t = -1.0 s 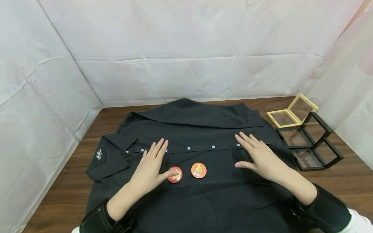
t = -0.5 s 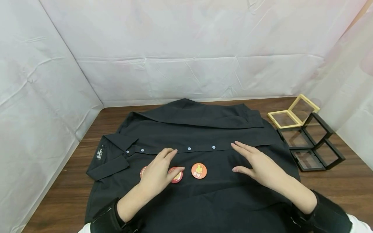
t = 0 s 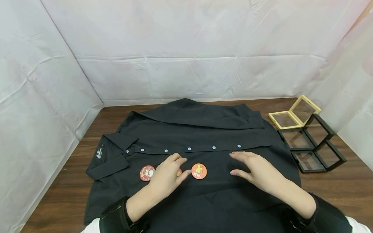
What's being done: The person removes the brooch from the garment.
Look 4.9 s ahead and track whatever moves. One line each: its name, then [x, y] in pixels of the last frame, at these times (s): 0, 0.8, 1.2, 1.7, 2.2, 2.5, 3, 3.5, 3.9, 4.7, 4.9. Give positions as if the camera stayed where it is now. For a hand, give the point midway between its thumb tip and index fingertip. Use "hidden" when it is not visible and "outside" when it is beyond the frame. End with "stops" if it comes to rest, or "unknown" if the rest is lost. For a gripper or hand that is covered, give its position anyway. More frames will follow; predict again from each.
round orange pin badge: [199, 171] [199, 171] [199, 171] [199, 171] [202, 170] [202, 169] [200, 166] [198, 164] [196, 162] [192, 160] [191, 159]
left hand: [188, 168] [198, 177] [200, 178] [201, 177] [202, 178] [201, 177] [199, 173] [197, 171] [195, 167] [191, 163] [190, 162]
right hand: [230, 165] [224, 177] [222, 183] [221, 187] [221, 190] [221, 192] [221, 192] [219, 191] [217, 189] [213, 185] [212, 182]

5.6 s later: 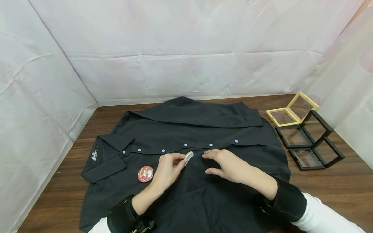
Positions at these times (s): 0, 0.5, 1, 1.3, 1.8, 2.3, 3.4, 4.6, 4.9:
round orange pin badge: [189, 157] [187, 155] [187, 153] [187, 152] [186, 152] stops
left hand: [186, 161] [185, 159] [184, 156] [183, 155] [182, 155] [182, 154] [181, 154] stops
right hand: [204, 165] [197, 152] [193, 149] [192, 150] [191, 152] [190, 155] [191, 159] [187, 153] [187, 153]

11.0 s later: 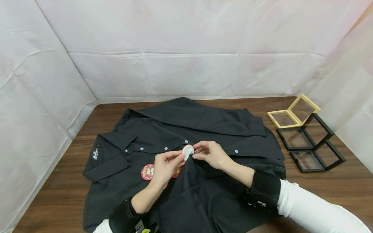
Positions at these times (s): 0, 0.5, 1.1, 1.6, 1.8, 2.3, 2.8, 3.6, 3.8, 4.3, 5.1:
round orange pin badge: [188, 151] [189, 151] [190, 152] [191, 153] [192, 153] [193, 156] [194, 162] [189, 163] [186, 162] [181, 157] [188, 146]
left hand: [184, 155] [184, 155] [186, 156] [188, 157] [189, 159] [189, 162] [191, 167] [186, 168] [184, 167] [178, 163] [184, 151]
right hand: [192, 154] [201, 154] [211, 168] [216, 185] [218, 190] [223, 192] unknown

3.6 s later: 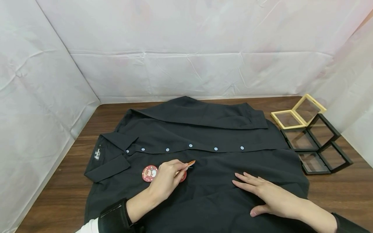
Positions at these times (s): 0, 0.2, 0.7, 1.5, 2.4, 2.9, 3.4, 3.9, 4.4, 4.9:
round orange pin badge: [190, 164] [187, 163] [182, 158] [189, 148] [202, 136] [205, 138] [207, 140] stops
left hand: [187, 170] [185, 169] [179, 165] [184, 152] [194, 140] [196, 141] [199, 143] [199, 144] stops
right hand: [241, 200] [243, 200] [249, 198] [236, 164] [216, 138] [212, 142] stops

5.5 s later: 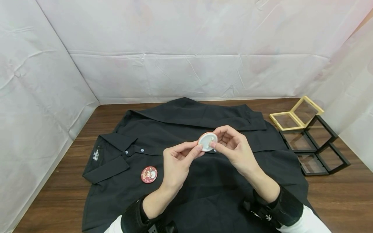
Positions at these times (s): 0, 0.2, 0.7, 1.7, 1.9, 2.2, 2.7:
round orange pin badge: [207, 142] [207, 142] [206, 140] [203, 140] [206, 139] [216, 137] [236, 133]
left hand: [201, 146] [200, 146] [199, 145] [196, 141] [196, 141] [189, 145] [183, 164]
right hand: [210, 141] [210, 141] [211, 142] [212, 143] [215, 142] [223, 141] [242, 137]

